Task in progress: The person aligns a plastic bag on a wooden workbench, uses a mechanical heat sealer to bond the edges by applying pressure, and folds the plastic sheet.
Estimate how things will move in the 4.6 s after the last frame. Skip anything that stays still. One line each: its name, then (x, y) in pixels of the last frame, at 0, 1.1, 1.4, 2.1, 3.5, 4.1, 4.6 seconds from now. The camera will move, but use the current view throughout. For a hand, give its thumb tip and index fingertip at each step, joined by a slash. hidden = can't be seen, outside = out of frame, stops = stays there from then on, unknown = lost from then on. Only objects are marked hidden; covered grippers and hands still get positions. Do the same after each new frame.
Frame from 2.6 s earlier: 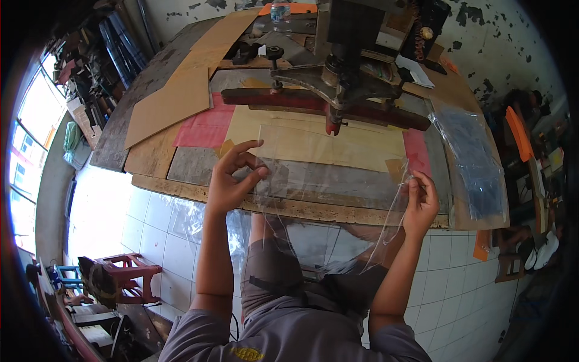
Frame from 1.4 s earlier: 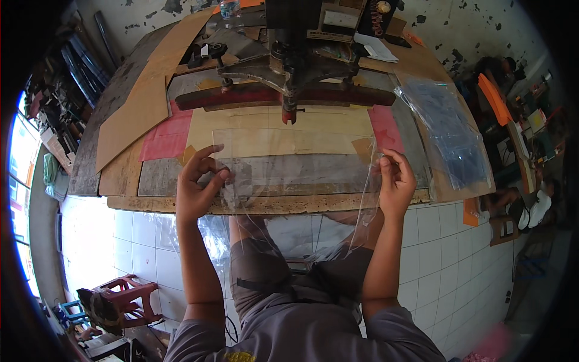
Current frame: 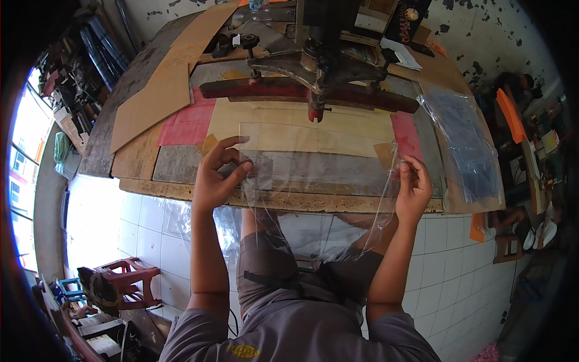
clear plastic bag: (317, 192) (316, 190) (316, 190) (317, 191) (317, 191) (317, 194) (327, 203)
left hand: (248, 166)/(242, 141) (250, 166)/(244, 137) (250, 166)/(244, 138) (249, 165)/(244, 137) (250, 165)/(244, 137) (250, 164)/(246, 144) (248, 194)/(236, 202)
right hand: (404, 164)/(405, 155) (405, 163)/(406, 156) (405, 163)/(405, 155) (404, 163)/(405, 155) (406, 163)/(406, 156) (401, 166)/(406, 155) (407, 174)/(412, 174)

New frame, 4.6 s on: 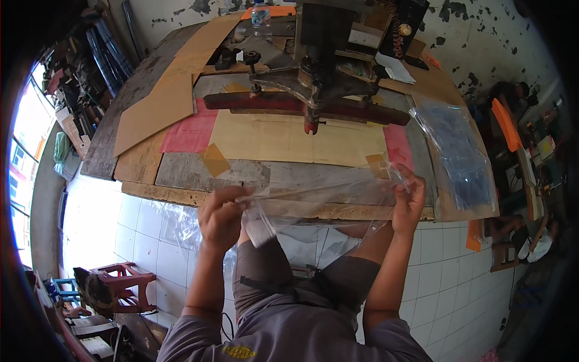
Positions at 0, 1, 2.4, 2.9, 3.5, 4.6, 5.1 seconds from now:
clear plastic bag: (321, 210) (317, 214) (313, 214) (313, 217) (310, 220) stops
left hand: (247, 200)/(236, 206) (251, 192)/(257, 179) (239, 183)/(253, 182) (248, 189)/(252, 189) (240, 189)/(251, 185) (247, 189)/(242, 192) (237, 186)/(235, 192)
right hand: (399, 183)/(404, 183) (397, 190)/(398, 183) (392, 197)/(388, 191) (390, 208)/(387, 203) (381, 206)/(385, 208) (380, 208)/(378, 204) (379, 205)/(378, 199)

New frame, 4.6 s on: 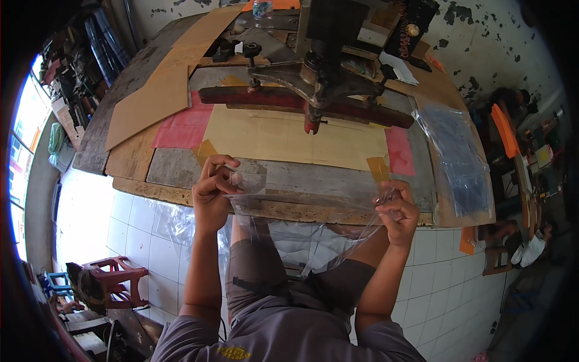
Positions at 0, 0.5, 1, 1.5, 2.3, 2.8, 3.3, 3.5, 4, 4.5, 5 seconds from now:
clear plastic bag: (303, 223) (303, 224) (303, 223) (305, 225) (305, 225) (305, 225) (305, 225) (307, 223) (393, 164) (402, 207) (337, 326)
left hand: (241, 190)/(237, 193) (231, 185)/(229, 192) (234, 189)/(231, 192) (238, 185)/(235, 191) (238, 183)/(243, 186) (237, 180)/(240, 174) (241, 176)/(237, 171) (242, 175)/(240, 164) (240, 212)/(231, 185) (328, 306)/(327, 298) outside
right hand: (379, 213)/(378, 209) (378, 210)/(378, 204) (381, 206)/(383, 198) (381, 207)/(386, 204) (381, 205)/(386, 204) (381, 205)/(386, 202) (382, 204)/(386, 201) (382, 200)/(385, 195) (465, 227)/(468, 205) (479, 283)/(493, 255) (435, 348)/(437, 307)

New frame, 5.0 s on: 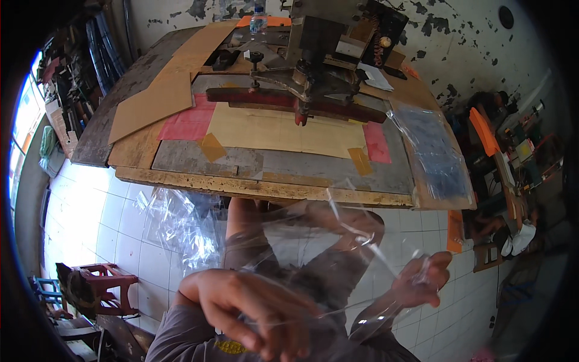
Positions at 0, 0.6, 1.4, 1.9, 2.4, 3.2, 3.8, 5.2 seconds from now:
clear plastic bag: (335, 271) (304, 252) (307, 232) (307, 239) (307, 240) (318, 226) (307, 221) (301, 232)
left hand: (246, 346)/(265, 361) (293, 218)/(301, 240) (312, 227)/(319, 228) (321, 234)/(331, 232) (319, 233)/(330, 227) (262, 210)/(255, 206) (257, 171)/(258, 158) (288, 172)/(281, 148)
right hand: (434, 303)/(426, 263) (329, 251)/(341, 239) (343, 251)/(353, 222) (322, 240)/(327, 213) (321, 233)/(325, 209) (397, 190)/(394, 188) (377, 174)/(374, 172) (367, 237)/(338, 199)

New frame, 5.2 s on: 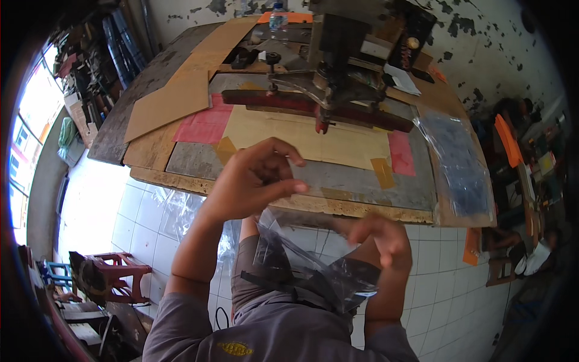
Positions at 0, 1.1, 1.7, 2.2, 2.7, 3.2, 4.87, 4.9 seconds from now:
clear plastic bag: (312, 253) (328, 244) (328, 252) (326, 257) (327, 260) stops
left hand: (303, 189)/(297, 162) (320, 219)/(318, 198) (331, 236)/(327, 218) (331, 241)/(331, 227) (328, 244)/(330, 232) (330, 247)/(329, 232) (327, 244)/(330, 235) (327, 244)/(330, 235)
right hand: (380, 264)/(354, 219) (351, 227)/(361, 214) (347, 230)/(352, 217) (342, 242)/(351, 225) (339, 244)/(349, 233) (339, 243)/(349, 234) (342, 248)/(350, 237) (342, 248)/(350, 238)

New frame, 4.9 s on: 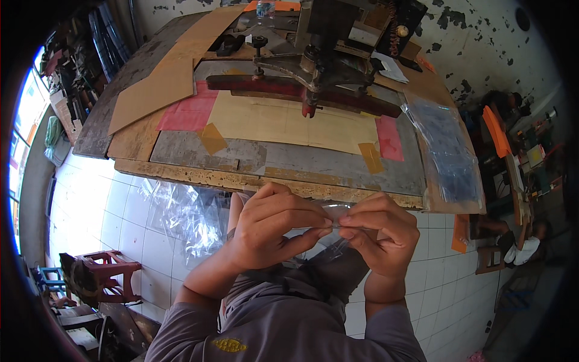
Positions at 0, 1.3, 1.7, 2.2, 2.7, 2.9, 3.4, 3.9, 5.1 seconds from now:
clear plastic bag: (324, 246) (315, 239) (311, 231) (308, 221) (306, 210) (305, 194) (305, 180) (306, 176) (304, 167)
left hand: (320, 229)/(323, 219) (322, 218)/(318, 205) (310, 193)/(310, 190) (301, 169)/(301, 171) (290, 140)/(289, 140) (290, 124)/(289, 123) (288, 124)/(288, 120) (289, 131)/(295, 124) (280, 158)/(293, 135)
right hand: (336, 233)/(344, 222) (346, 210)/(345, 203) (358, 186)/(351, 180) (346, 169)/(339, 167) (331, 146)/(329, 145) (324, 129)/(324, 128) (323, 130)/(324, 128) (323, 132)/(324, 128) (320, 142)/(320, 132)

